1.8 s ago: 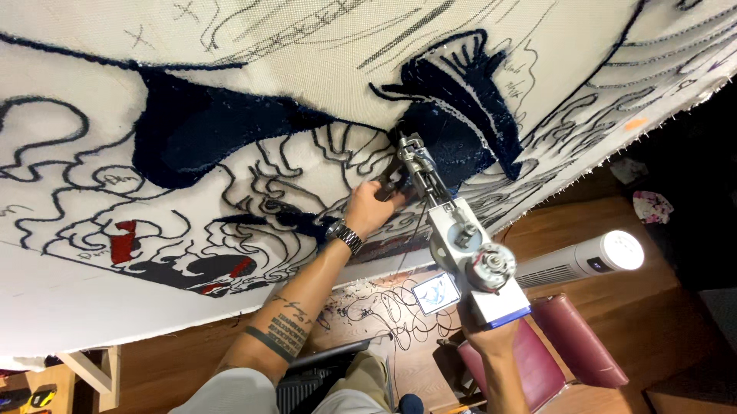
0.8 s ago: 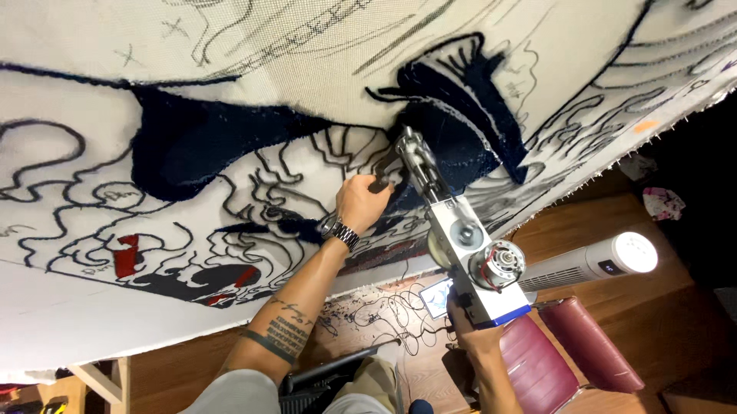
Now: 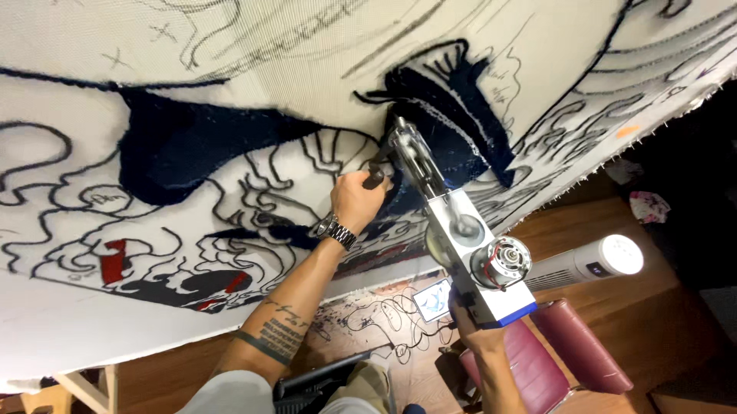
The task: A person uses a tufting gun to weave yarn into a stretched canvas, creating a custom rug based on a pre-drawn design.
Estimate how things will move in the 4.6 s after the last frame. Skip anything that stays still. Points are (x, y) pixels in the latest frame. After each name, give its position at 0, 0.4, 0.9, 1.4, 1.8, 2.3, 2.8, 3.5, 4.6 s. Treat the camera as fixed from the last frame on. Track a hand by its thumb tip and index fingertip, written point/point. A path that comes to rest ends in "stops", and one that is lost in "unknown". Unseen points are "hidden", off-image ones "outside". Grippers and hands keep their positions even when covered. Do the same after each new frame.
silver and blue tufting gun: (465, 232) (468, 229) (492, 229) (541, 281) (544, 293) (515, 276) (505, 268) (482, 253) (457, 233)
left hand: (387, 177)/(368, 196) (387, 170)/(371, 192) (418, 186)/(424, 177) (470, 236)/(463, 252) (468, 251)/(429, 247) (448, 251)/(412, 248) (440, 250)/(441, 246) (430, 229)/(429, 222) (398, 178)/(370, 196)
right hand: (454, 295)/(454, 290) (457, 295)/(449, 289) (481, 301)/(484, 284) (537, 362)/(533, 332) (540, 377)/(533, 350) (514, 354)/(510, 324) (500, 344)/(500, 327) (481, 326)/(481, 309) (447, 299)/(450, 281)

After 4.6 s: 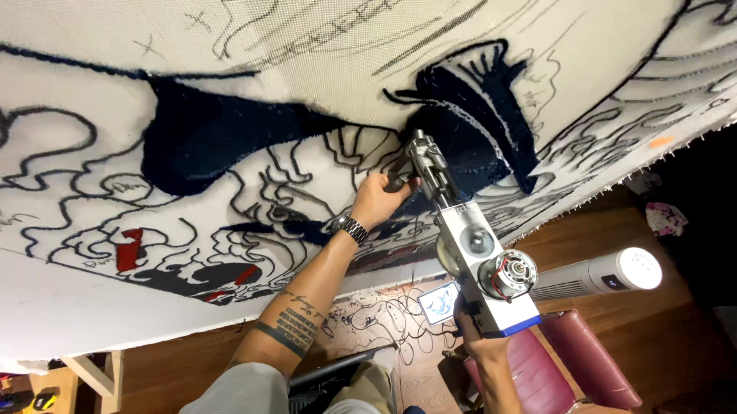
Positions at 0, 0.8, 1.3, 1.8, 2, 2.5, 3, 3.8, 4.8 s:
silver and blue tufting gun: (474, 241) (482, 235) (492, 233) (531, 250) (552, 278) (565, 330) (545, 326) (520, 284) (484, 250)
left hand: (416, 182)/(387, 198) (422, 170)/(389, 193) (427, 160)/(398, 187) (463, 216)/(469, 217) (476, 240)/(478, 238) (476, 279)/(482, 275) (467, 294)/(469, 281) (447, 261)/(445, 256) (436, 216)/(427, 207)
right hand: (459, 307)/(464, 289) (465, 306)/(470, 282) (472, 311)/(469, 311) (526, 334)/(523, 309) (538, 360)/(537, 331) (555, 413)/(546, 390) outside/(526, 379) (520, 369)/(518, 336) (475, 326)/(475, 309)

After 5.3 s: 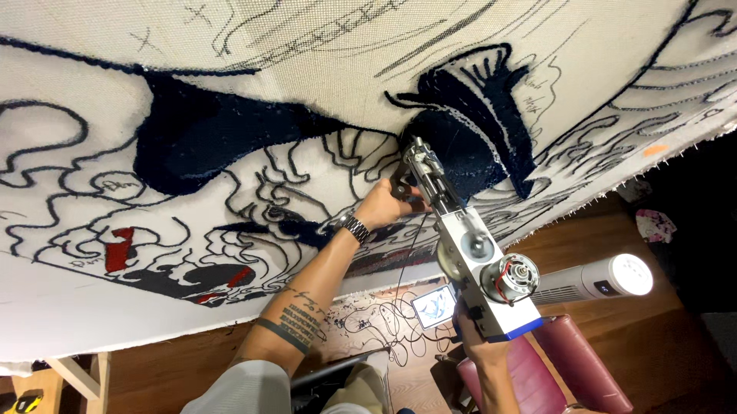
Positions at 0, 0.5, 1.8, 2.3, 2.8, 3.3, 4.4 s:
silver and blue tufting gun: (474, 246) (479, 243) (509, 230) (545, 272) (590, 344) (555, 322) (513, 283)
left hand: (426, 206)/(415, 196) (435, 205)/(422, 192) (439, 192)/(441, 183) (477, 229)/(465, 238) (501, 284)/(497, 273) (471, 278)/(468, 268) (451, 263)/(446, 238)
right hand: (459, 307)/(458, 307) (467, 308)/(466, 306) (485, 311)/(482, 297) (529, 356)/(527, 332) outside/(559, 398) (547, 409)/(542, 368) (514, 367)/(505, 339)

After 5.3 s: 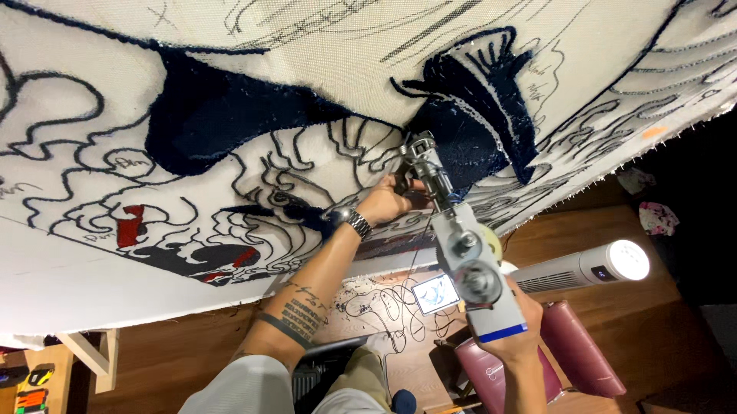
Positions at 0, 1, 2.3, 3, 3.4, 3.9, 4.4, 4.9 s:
silver and blue tufting gun: (461, 241) (470, 232) (493, 218) (529, 252) (574, 305) (541, 293) (513, 275) (502, 263)
left hand: (431, 207)/(431, 193) (431, 190)/(408, 192) (437, 171)/(434, 162) (451, 213)/(464, 202) (488, 255)/(493, 252) (471, 254)/(471, 247) (459, 247)/(459, 242) (452, 235)/(454, 231)
right hand: (472, 312)/(487, 283) (456, 295)/(460, 296) (474, 285)/(472, 264) (509, 334)/(514, 312) (542, 383)/(538, 366) (527, 371)/(533, 340) (503, 351)/(503, 327) (496, 340)/(495, 315)

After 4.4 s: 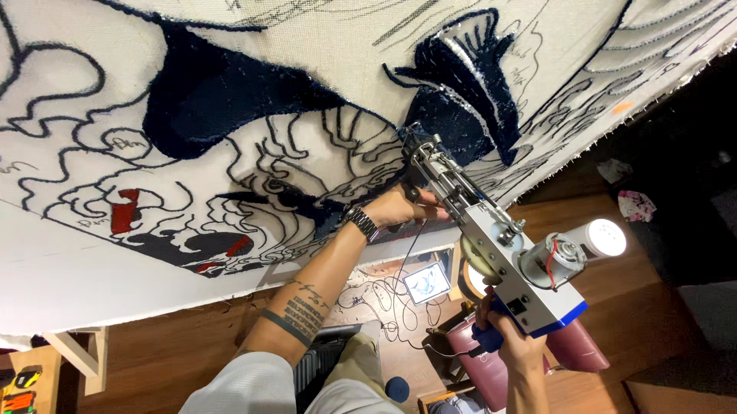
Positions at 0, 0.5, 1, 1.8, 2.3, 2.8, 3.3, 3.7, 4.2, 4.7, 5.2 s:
silver and blue tufting gun: (497, 241) (488, 230) (470, 217) (461, 216) (466, 211) (478, 204) (480, 199) (498, 209) (525, 243) (544, 257) (569, 283)
left hand: (447, 217)/(447, 213) (441, 207)/(442, 204) (428, 185)/(423, 190) (410, 178)/(423, 171) (424, 172)/(419, 170) (432, 163)/(429, 158) (438, 153)/(432, 151) (430, 168)/(439, 162) (455, 207)/(465, 199) (445, 211)/(475, 212) (475, 238)/(485, 228)
right hand: (490, 312)/(489, 290) (482, 301)/(482, 279) (462, 287)/(462, 276) (453, 279)/(452, 267) (457, 279)/(452, 276) (461, 268)/(458, 260) (467, 266)/(461, 264) (484, 282)/(482, 271) (507, 319)/(508, 300) (523, 339)/(526, 318) (552, 358)/(537, 352)

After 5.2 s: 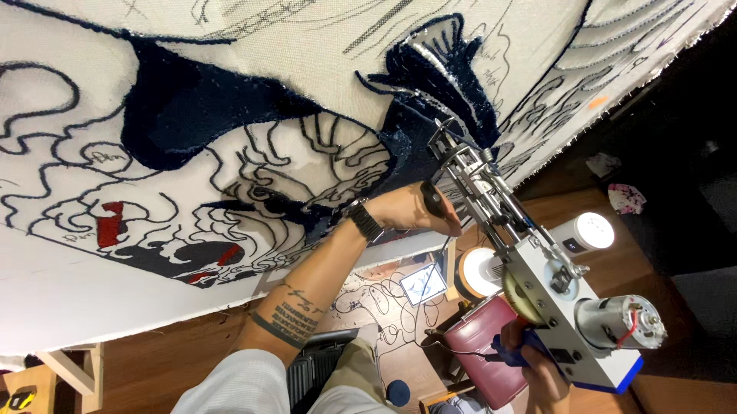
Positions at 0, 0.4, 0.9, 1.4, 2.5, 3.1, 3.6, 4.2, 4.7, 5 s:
silver and blue tufting gun: (541, 274) (553, 287) (551, 289) (561, 290) (474, 238) (464, 229) (483, 251) (493, 254) (474, 243) (474, 244)
left hand: (451, 235)/(461, 224) (453, 240)/(459, 234) (441, 234)/(459, 230) (463, 252)/(472, 259) (419, 207)/(421, 213) (413, 198)/(416, 203) (395, 199)/(384, 178) (384, 187)/(394, 159) (386, 193)/(386, 189) (390, 194)/(384, 197)
right hand: (527, 348)/(515, 344) (532, 360)/(519, 351) (532, 364)/(517, 350) (553, 368)/(537, 337) (469, 311)/(468, 289) (460, 297)/(460, 276) (486, 317)/(491, 301) (488, 326)/(487, 309) (472, 312)/(473, 301) (473, 315)/(473, 311)

